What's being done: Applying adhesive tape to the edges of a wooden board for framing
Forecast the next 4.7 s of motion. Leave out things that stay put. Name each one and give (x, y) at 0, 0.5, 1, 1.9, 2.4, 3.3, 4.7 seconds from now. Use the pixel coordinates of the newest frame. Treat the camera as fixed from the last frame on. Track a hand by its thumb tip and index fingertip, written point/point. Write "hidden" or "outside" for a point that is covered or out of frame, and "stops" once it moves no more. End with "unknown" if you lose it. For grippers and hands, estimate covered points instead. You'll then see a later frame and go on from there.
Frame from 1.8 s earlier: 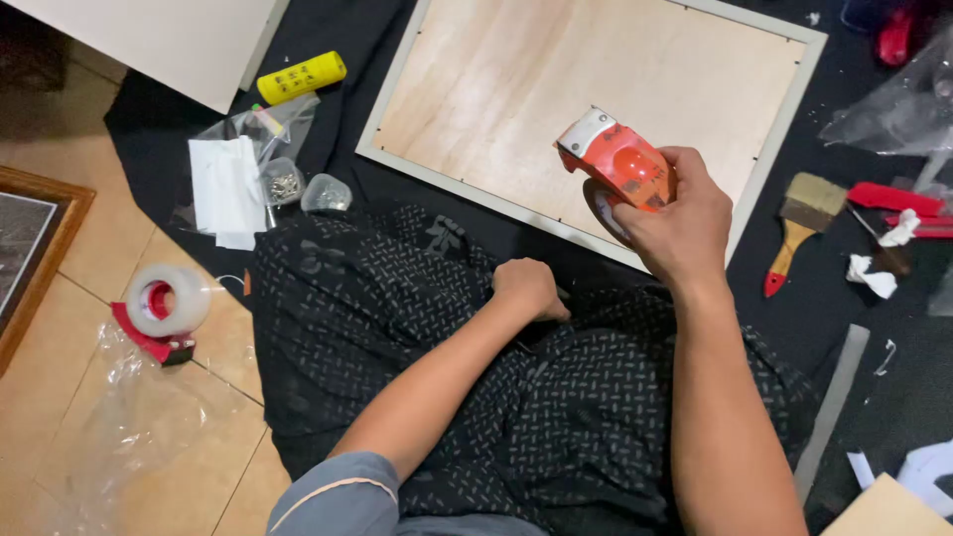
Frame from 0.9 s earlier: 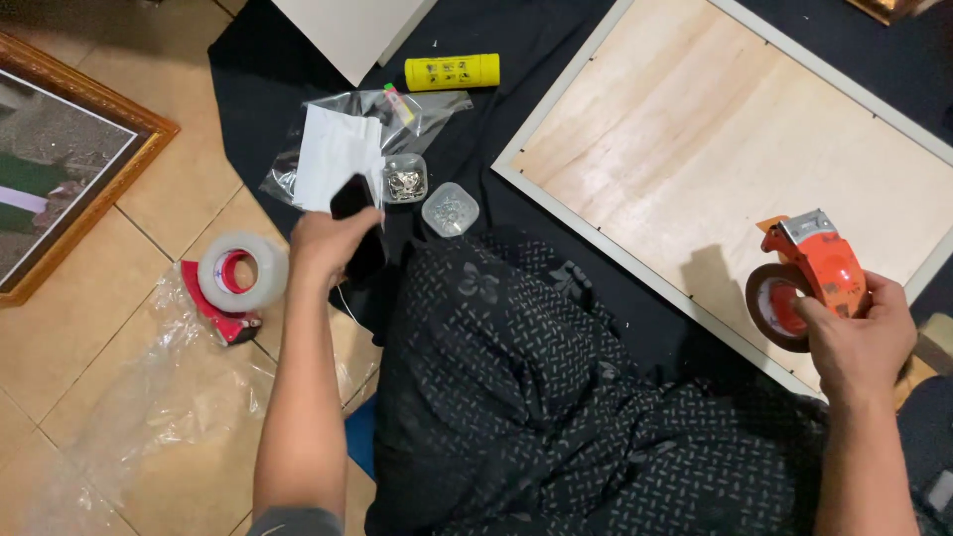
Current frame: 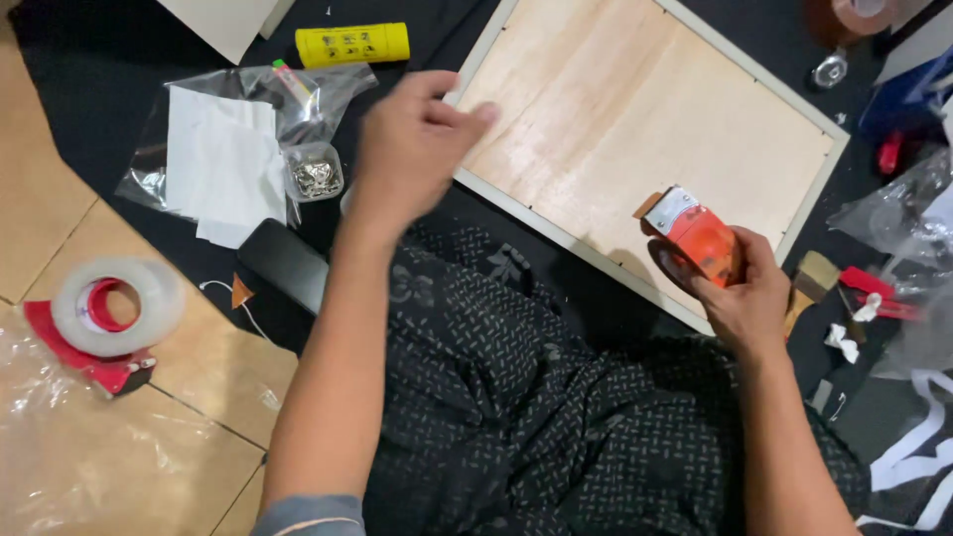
orange tape dispenser with brown tape: (694, 241) (654, 241) (628, 237) (624, 241) (623, 239) (622, 242) (603, 225)
left hand: (489, 117)/(453, 87) (590, 190)/(584, 203) (571, 201)/(570, 201) (571, 205)/(565, 204) (572, 208)/(564, 197) (572, 213)/(570, 208) (535, 179)/(539, 181)
right hand: (694, 275)/(723, 234) (640, 264)/(677, 223) (623, 261)/(649, 219) (624, 270)/(642, 227) (623, 265)/(640, 225) (621, 270)/(641, 226) (597, 255)/(622, 197)

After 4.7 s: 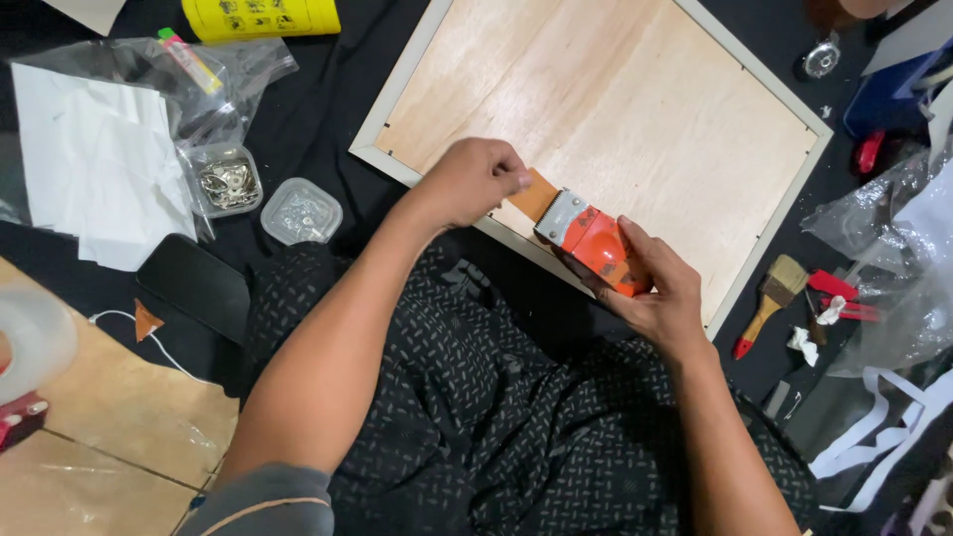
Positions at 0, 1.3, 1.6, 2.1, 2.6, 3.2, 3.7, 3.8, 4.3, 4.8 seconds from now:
orange tape dispenser with brown tape: (596, 246) (532, 211) (528, 207) (523, 208) stops
left hand: (519, 184)/(523, 184) (367, 113)/(361, 81) (368, 112)/(361, 75) (367, 112)/(360, 78) (365, 114)/(360, 80) stops
right hand: (585, 277)/(620, 218) (538, 248)/(534, 192) (533, 241)/(530, 187) (527, 239)/(524, 188) (529, 235)/(522, 186) stops

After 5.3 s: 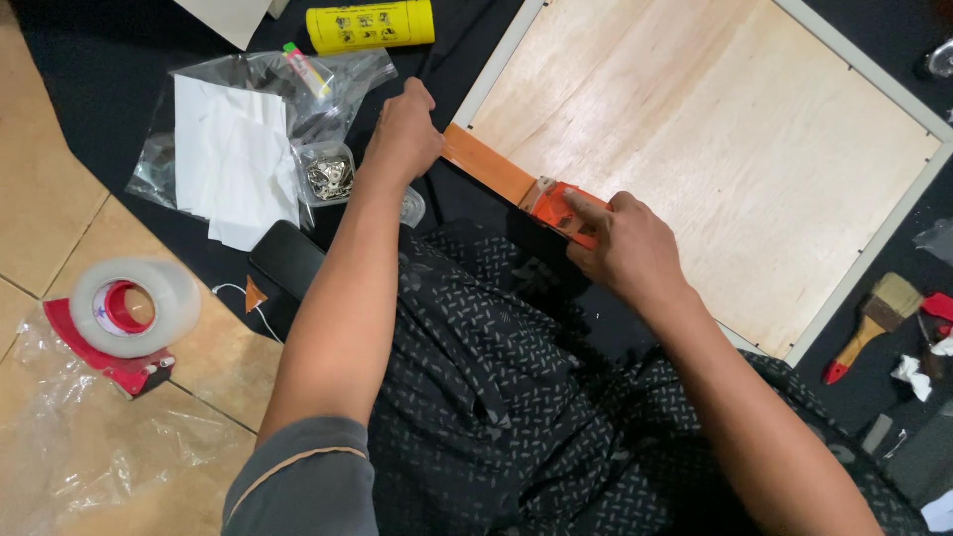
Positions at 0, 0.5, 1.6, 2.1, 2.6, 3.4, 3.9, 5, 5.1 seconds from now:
left hand: (421, 137)/(425, 111) (423, 136)/(424, 112) (423, 138)/(422, 112) (428, 139)/(422, 113) (429, 139)/(422, 111) (424, 139)/(423, 111) (427, 139)/(421, 113) (457, 145)/(439, 92) (463, 228)/(462, 151)

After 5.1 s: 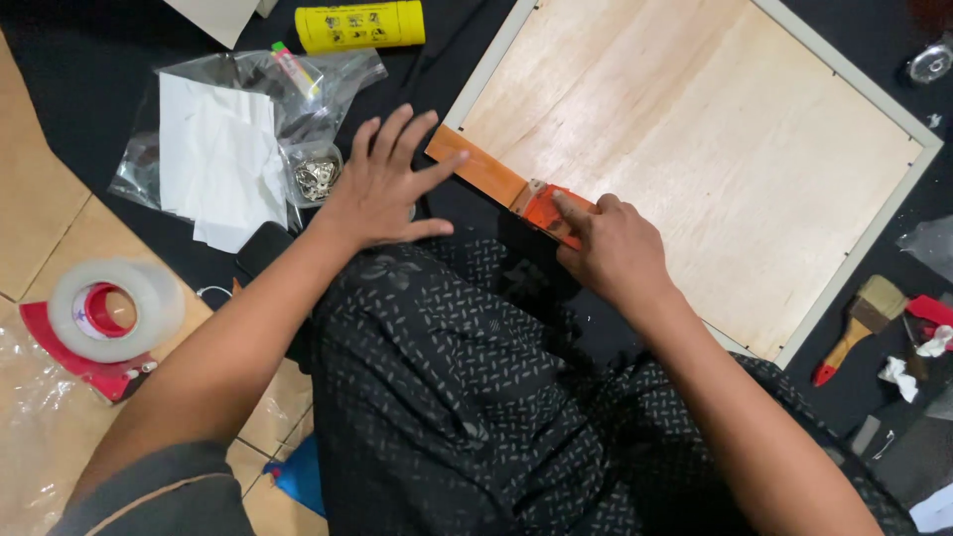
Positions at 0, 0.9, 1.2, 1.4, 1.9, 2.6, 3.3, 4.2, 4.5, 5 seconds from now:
orange tape dispenser with brown tape: (561, 217) (561, 219) (560, 218) (561, 216) (558, 217) (556, 212) (557, 210) (564, 216) (587, 218) (587, 218)
left hand: (459, 231)/(458, 155) (463, 217)/(443, 124) (466, 219)/(440, 122) (461, 227)/(433, 125) (445, 203)/(417, 142) (441, 230)/(423, 119) (497, 253)/(486, 145) (505, 289)/(522, 179) (495, 287)/(519, 173) (482, 281)/(514, 166)
right hand: (563, 250)/(559, 199) (562, 254)/(559, 200) (562, 253)/(561, 201) (558, 250)/(558, 198) (562, 249)/(557, 197) (560, 248)/(555, 193) (564, 247)/(558, 191) (553, 261)/(582, 166) (717, 370)/(719, 346) (721, 406)/(722, 366)

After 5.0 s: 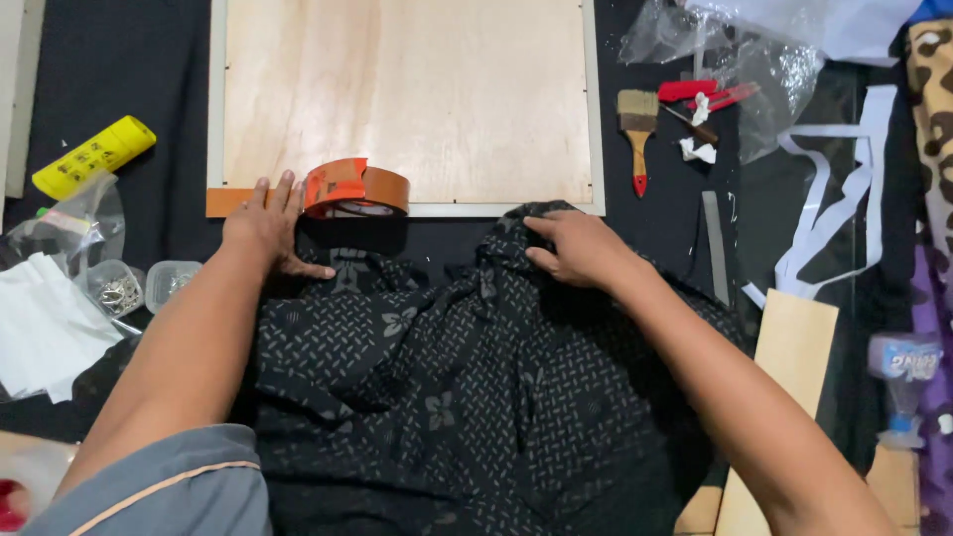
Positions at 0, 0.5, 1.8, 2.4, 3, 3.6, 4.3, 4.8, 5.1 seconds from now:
orange tape dispenser with brown tape: (354, 188) (354, 188) (354, 188) (354, 188) (354, 188) (354, 188) (329, 199) (349, 196) (535, 206)
left hand: (327, 285)/(296, 187) (321, 279)/(291, 185) (338, 262)/(298, 182) (337, 263)/(298, 181) (338, 259)/(296, 182) (333, 275)/(286, 188) (331, 262)/(276, 186) (324, 259)/(284, 185) (323, 260)/(281, 179)
right hand: (533, 253)/(527, 225) (542, 209)/(536, 204) (477, 298)/(490, 213) (552, 191)/(554, 181) (495, 305)/(532, 306) (484, 268)/(481, 235) (333, 220)/(313, 189) (360, 211)/(334, 187) (558, 217)/(517, 191)

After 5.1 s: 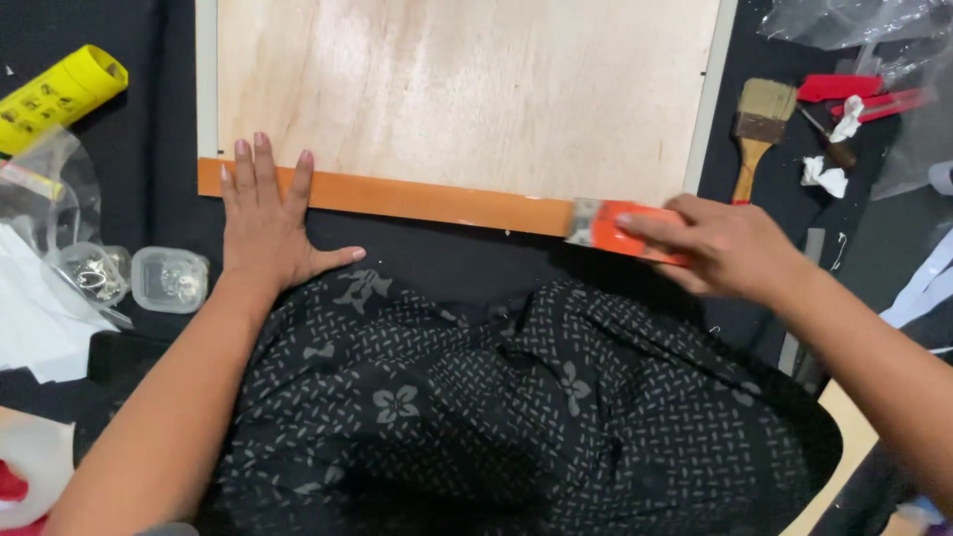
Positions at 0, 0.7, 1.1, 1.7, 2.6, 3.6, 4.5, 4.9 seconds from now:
orange tape dispenser with brown tape: (637, 232) (683, 240) (681, 239) (701, 242) (678, 234) (675, 233) (663, 222) (658, 219)
left hand: (357, 255)/(304, 148) (362, 252)/(310, 146) (364, 251)/(310, 148) (361, 253)/(309, 151) (358, 250)/(306, 147) (359, 247)/(305, 145) (632, 272)/(606, 187) (593, 271)/(578, 188)
right hand: (666, 258)/(622, 219) (712, 264)/(671, 223) (706, 263)/(667, 224) (737, 267)/(689, 232) (707, 259)/(659, 222) (696, 253)/(650, 218) (678, 264)/(685, 230) (770, 166)/(745, 145)

